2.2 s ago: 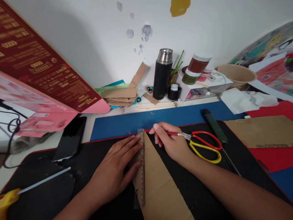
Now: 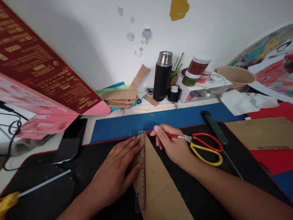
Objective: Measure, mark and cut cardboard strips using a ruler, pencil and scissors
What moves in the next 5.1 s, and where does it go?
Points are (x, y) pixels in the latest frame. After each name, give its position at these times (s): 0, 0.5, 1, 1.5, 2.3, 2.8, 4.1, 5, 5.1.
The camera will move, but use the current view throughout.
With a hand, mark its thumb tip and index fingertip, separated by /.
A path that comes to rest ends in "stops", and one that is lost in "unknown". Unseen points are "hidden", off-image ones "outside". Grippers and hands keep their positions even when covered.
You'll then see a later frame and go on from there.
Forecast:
red pencil: (165, 134) (165, 135) (165, 135) (165, 135) (163, 136) (164, 136) (165, 154) stops
right hand: (154, 126)/(151, 137) (154, 127)/(151, 137) (154, 127)/(153, 138) (154, 127)/(152, 138) (153, 129)/(151, 139) (152, 130)/(151, 140) (146, 147)/(160, 158) (146, 148)/(160, 162) (146, 148)/(159, 163)

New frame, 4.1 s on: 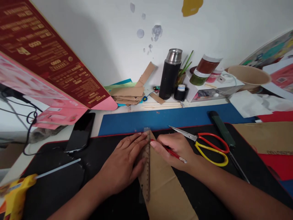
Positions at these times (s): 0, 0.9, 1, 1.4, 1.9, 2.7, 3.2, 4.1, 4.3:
red pencil: (170, 151) (172, 152) (172, 152) (172, 152) (171, 153) (174, 134) (172, 134) (169, 134) (170, 134)
right hand: (152, 142)/(164, 154) (152, 144)/(165, 158) (152, 144)/(164, 159) (151, 143)/(164, 159) (151, 145)/(165, 160) (161, 125)/(160, 138) (158, 125)/(158, 137) stops

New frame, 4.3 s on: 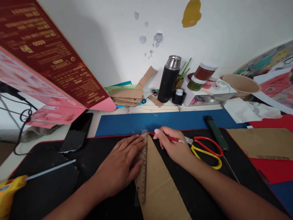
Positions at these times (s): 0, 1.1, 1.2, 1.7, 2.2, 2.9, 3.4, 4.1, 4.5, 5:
red pencil: (167, 137) (167, 137) (167, 137) (167, 137) (170, 135) (171, 137) (171, 137) (175, 133) (175, 133) (172, 134)
clear plastic ruler: (143, 166) (142, 166) (142, 166) (143, 166) (142, 167) (138, 180) (126, 164) stops
brown cardboard strip: (158, 182) (158, 182) (158, 182) (158, 182) (158, 182) (158, 182) (153, 178) (152, 177) stops
left hand: (140, 159)/(148, 143) (140, 159)/(147, 143) (140, 159)/(147, 143) (140, 159)/(147, 143) (139, 159)/(144, 141) (143, 173)/(142, 172) outside/(184, 217) outside/(180, 215) outside/(179, 204) outside/(177, 197)
right hand: (155, 129)/(155, 140) (156, 130)/(154, 140) (155, 129)/(154, 140) (156, 129)/(154, 140) (159, 127)/(157, 137) (159, 128)/(157, 139) (158, 129)/(156, 139) (165, 122)/(160, 133) (164, 122)/(158, 131) (161, 124)/(156, 133)

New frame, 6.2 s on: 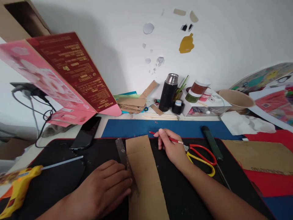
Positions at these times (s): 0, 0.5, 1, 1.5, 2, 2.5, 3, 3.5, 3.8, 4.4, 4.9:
red pencil: (168, 138) (167, 138) (165, 139) (165, 139) (164, 140) (161, 140) (160, 143) (165, 139) (165, 139) (164, 140) (160, 143)
clear plastic ruler: (127, 165) (126, 165) (127, 164) (128, 166) (128, 167) (127, 168) (125, 169) (124, 169) (124, 169) (132, 168) (131, 169)
left hand: (128, 186)/(136, 184) (129, 187)/(136, 183) (133, 191)/(141, 183) (133, 184)/(143, 178) (137, 189)/(144, 176) (135, 189)/(142, 177) (133, 186)/(140, 179) (131, 190)/(138, 181) (129, 192)/(135, 188) (134, 204)/(145, 189) (136, 206)/(146, 185)
right hand: (159, 128)/(155, 138) (158, 128)/(154, 138) (156, 129)/(153, 138) (156, 130)/(153, 139) (155, 132)/(152, 139) (152, 135)/(149, 138) (151, 139)/(147, 139) (157, 132)/(151, 136) (157, 131)/(151, 137) (156, 132)/(151, 137) (151, 137)/(148, 142)

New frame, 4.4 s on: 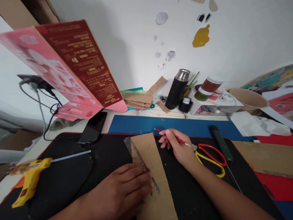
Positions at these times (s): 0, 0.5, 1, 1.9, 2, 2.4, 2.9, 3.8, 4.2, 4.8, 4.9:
red pencil: (174, 138) (170, 141) (168, 143) (169, 143) (171, 142) (172, 139) (171, 140) (173, 140) (173, 142) (179, 140) (178, 139)
clear plastic ruler: (141, 165) (139, 166) (139, 167) (137, 166) (137, 166) (132, 159) (132, 158) (133, 152) (136, 162) (138, 168) (138, 168)
left hand: (143, 200)/(154, 186) (145, 203)/(155, 182) (145, 196)/(155, 182) (144, 190)/(153, 181) (144, 190)/(153, 181) (145, 212)/(164, 209) (142, 206)/(161, 207) (144, 207)/(155, 187) (140, 192)/(150, 181) (130, 169)/(138, 166) (130, 168)/(137, 165)
right hand: (166, 130)/(159, 135) (160, 134)/(156, 139) (158, 139)/(153, 142) (159, 138)/(154, 142) (162, 135)/(156, 139) (163, 132)/(157, 137) (163, 132)/(157, 137) (164, 132)/(157, 139) (164, 132)/(158, 142) (168, 129)/(163, 142) (168, 129)/(163, 141)

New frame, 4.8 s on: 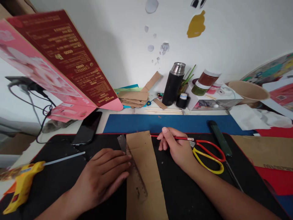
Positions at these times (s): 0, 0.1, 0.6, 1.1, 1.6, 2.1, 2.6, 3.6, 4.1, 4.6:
red pencil: (174, 137) (174, 137) (173, 137) (172, 137) (172, 137) (173, 138) (172, 137) (159, 142) (173, 134) (174, 134)
clear plastic ruler: (132, 168) (132, 168) (133, 168) (140, 174) (142, 177) (139, 183) (135, 182) (139, 178) (143, 176) (149, 164)
brown cardboard strip: (145, 175) (145, 175) (145, 175) (145, 175) (145, 175) (145, 175) (145, 175) (146, 173) (147, 170) (152, 165)
left hand: (124, 170)/(133, 166) (124, 168)/(132, 165) (128, 170)/(134, 167) (135, 182)/(142, 173) (138, 187)/(145, 176) (138, 187)/(142, 184) (134, 183)/(141, 178) (145, 215)/(149, 169) (130, 192)/(154, 156) (142, 182)/(151, 147)
right hand: (163, 127)/(158, 140) (163, 126)/(159, 139) (162, 126)/(159, 138) (161, 127)/(157, 138) (160, 127)/(157, 139) (161, 127)/(158, 144) (161, 126)/(158, 140) (149, 141)/(145, 139) (164, 126)/(156, 131) (166, 125)/(158, 130)

